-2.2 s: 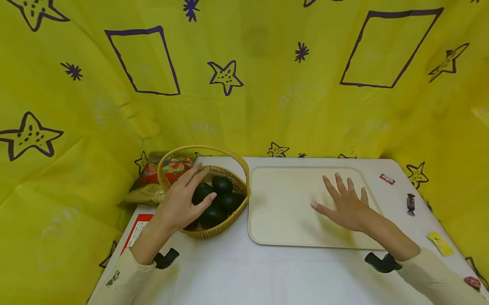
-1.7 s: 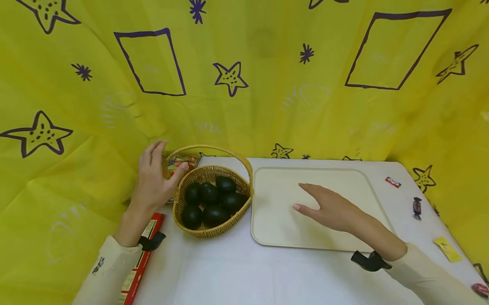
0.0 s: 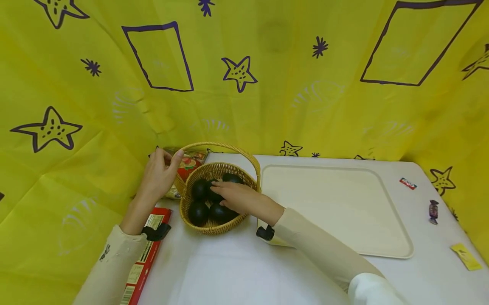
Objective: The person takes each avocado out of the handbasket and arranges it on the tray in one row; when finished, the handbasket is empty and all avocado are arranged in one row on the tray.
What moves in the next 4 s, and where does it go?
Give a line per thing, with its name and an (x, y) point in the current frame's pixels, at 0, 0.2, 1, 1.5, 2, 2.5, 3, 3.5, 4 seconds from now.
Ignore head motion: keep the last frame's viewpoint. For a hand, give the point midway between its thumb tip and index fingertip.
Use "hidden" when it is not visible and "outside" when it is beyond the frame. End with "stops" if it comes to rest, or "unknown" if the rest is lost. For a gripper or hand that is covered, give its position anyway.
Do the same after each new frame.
dark green avocado: (215, 191) (215, 191) (215, 194) (215, 194) (219, 187) (223, 194) (255, 209) (279, 205) (273, 199)
right hand: (219, 197) (219, 195) (220, 198) (222, 200) (222, 188) (227, 194) (262, 209) (286, 207) (279, 199)

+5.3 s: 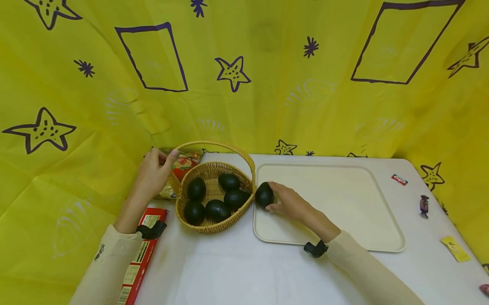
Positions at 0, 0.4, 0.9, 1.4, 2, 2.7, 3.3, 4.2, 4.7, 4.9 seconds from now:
dark green avocado: (196, 189) (196, 189) (196, 189) (196, 189) (195, 189) (193, 190) (194, 189) (195, 179) (221, 192) (237, 203)
right hand: (272, 195) (270, 193) (250, 206) (219, 193) (200, 186) (196, 191) (199, 194) (197, 178) (226, 192) (243, 201)

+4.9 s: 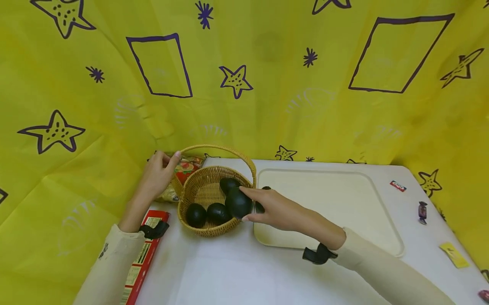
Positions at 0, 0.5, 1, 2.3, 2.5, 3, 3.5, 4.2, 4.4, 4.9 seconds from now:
dark green avocado: (238, 203) (278, 202) (287, 198) stops
right hand: (244, 203) (283, 203) (291, 198) (289, 201) (289, 200) (291, 198) (274, 208) (222, 208) (210, 206) (199, 212)

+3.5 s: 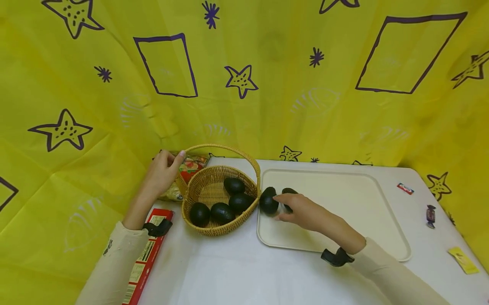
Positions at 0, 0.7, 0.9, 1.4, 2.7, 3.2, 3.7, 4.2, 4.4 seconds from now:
dark green avocado: (199, 214) (199, 214) (199, 214) (198, 214) (197, 214) (197, 214) (197, 207) (209, 190) (220, 192)
right hand: (278, 209) (226, 208) (214, 205) (203, 212) (203, 219) (204, 219) (202, 210) (212, 189) (222, 191)

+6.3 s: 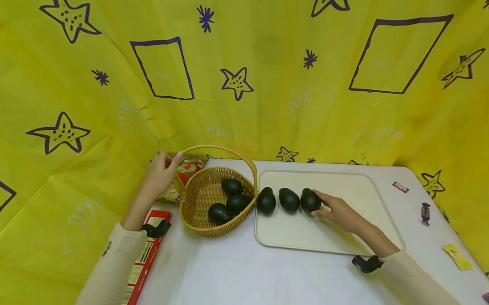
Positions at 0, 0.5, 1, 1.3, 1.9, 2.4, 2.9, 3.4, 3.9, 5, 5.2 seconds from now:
dark green avocado: (220, 213) (220, 213) (220, 213) (220, 213) (220, 213) (220, 213) (220, 213) (213, 215) (213, 211) stops
right hand: (316, 202) (316, 203) (316, 202) (314, 199) (278, 205) (235, 206) (219, 209) (224, 217) (214, 211) stops

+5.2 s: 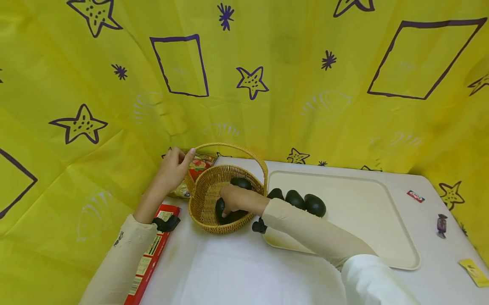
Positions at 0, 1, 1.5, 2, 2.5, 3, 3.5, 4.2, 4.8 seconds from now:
dark green avocado: (222, 210) (218, 210) (219, 209) (224, 212) (218, 205) (226, 197) (280, 192) (345, 196) (339, 209)
right hand: (225, 209) (221, 204) (222, 211) (234, 217) (220, 207) (228, 198) (288, 194) (351, 197) (344, 209)

